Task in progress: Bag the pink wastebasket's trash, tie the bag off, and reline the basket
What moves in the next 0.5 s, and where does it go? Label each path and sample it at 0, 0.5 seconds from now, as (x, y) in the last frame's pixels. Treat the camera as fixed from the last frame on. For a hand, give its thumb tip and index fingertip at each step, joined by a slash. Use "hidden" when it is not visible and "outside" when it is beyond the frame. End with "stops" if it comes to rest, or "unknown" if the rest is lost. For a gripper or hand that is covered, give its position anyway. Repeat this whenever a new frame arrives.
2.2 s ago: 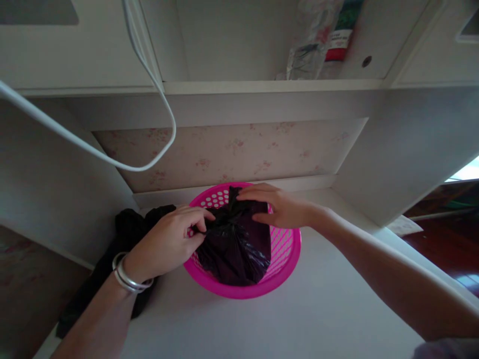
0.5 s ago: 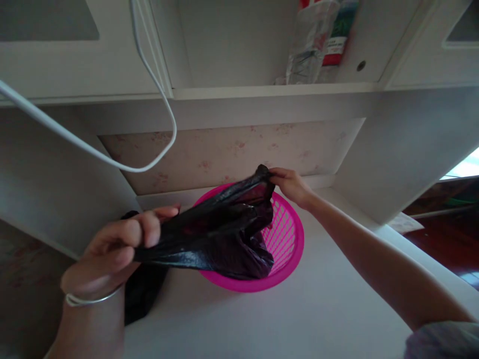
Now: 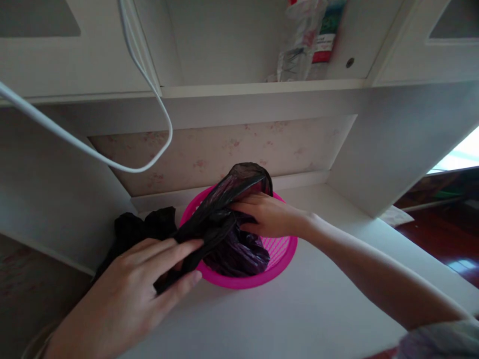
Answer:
black bag filled with trash: (228, 224) (244, 249)
right hand: (245, 225)/(232, 219) (321, 246)/(322, 258)

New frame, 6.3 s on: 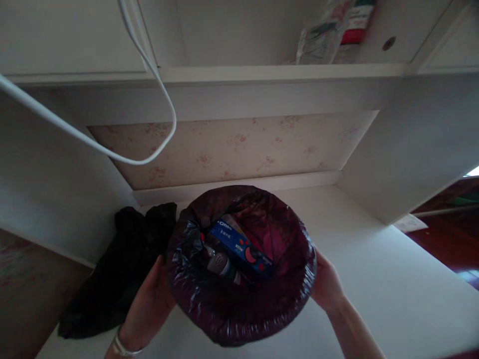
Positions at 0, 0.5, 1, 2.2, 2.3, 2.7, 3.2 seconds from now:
black bag filled with trash: (241, 264) (241, 258) (233, 263) (236, 276) (231, 279) (228, 257) (216, 261)
right hand: (306, 243)/(297, 243) (310, 246)/(303, 243) (320, 229)/(317, 222) (348, 281)/(336, 247) (361, 299)/(341, 253) (325, 230)/(308, 214) (295, 208)/(290, 203)

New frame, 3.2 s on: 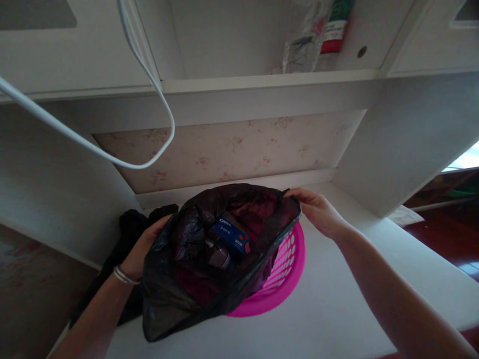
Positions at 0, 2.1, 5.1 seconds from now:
pink plastic wastebasket: (251, 261) (251, 261) (221, 201)
black bag filled with trash: (217, 254) (230, 250) hidden
right hand: (288, 203)/(284, 199) (234, 194)/(227, 196) unknown

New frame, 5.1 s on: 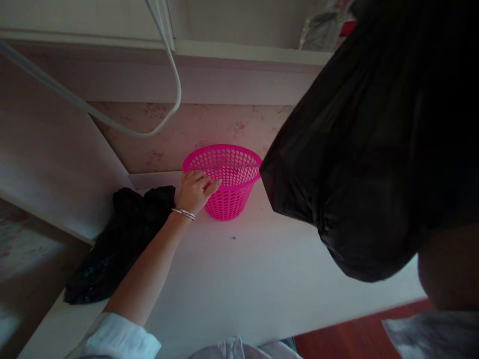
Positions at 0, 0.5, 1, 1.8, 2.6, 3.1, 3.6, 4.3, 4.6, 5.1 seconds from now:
pink plastic wastebasket: (224, 181) (235, 147) stops
black bag filled with trash: hidden (291, 205) (248, 203) (230, 215) (232, 220) (235, 219) (238, 222) (239, 236) (246, 239) (248, 240)
left hand: (219, 180)/(210, 190) (258, 257)/(246, 216) unknown

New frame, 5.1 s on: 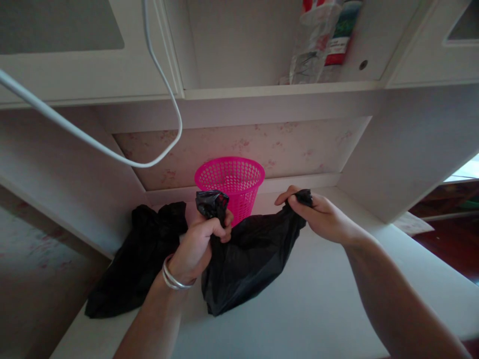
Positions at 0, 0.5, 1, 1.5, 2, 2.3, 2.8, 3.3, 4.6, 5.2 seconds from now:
black bag filled with trash: (249, 257) (245, 263) (246, 266) (244, 270) (245, 278) (245, 282) (245, 270) (244, 275) (246, 273) (241, 268)
left hand: (228, 234)/(229, 222) (246, 220)/(234, 212) (246, 213)/(251, 201) (242, 220)/(247, 223) (265, 226)/(269, 233) (269, 231)/(269, 242) (252, 218)/(250, 227) (248, 223)/(247, 211) (242, 245)/(250, 238) (214, 250)/(220, 250)
right hand: (286, 198)/(274, 206) (279, 225)/(273, 220) (270, 222)/(264, 219) (259, 215)/(256, 212) (259, 210)/(248, 204) (258, 217)/(258, 230) (273, 211)/(267, 213) (251, 243)/(249, 217) (260, 234)/(255, 226) (292, 231)/(271, 230)

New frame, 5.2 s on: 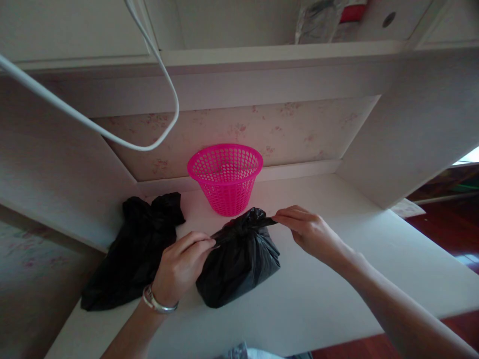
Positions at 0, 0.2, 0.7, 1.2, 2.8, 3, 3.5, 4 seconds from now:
black bag filled with trash: (239, 259) (239, 256) (239, 257) (240, 259) (334, 209) stops
left hand: (209, 245)/(216, 245) (202, 242)/(206, 243) (217, 225)/(217, 226) (219, 218)/(219, 210) (241, 261)/(241, 266) (240, 260)/(240, 265) (240, 264)/(242, 270) (169, 257)/(166, 250)
right hand: (293, 221)/(271, 221) (298, 217)/(278, 214) (276, 205)/(269, 200) (250, 219)/(235, 213) unknown

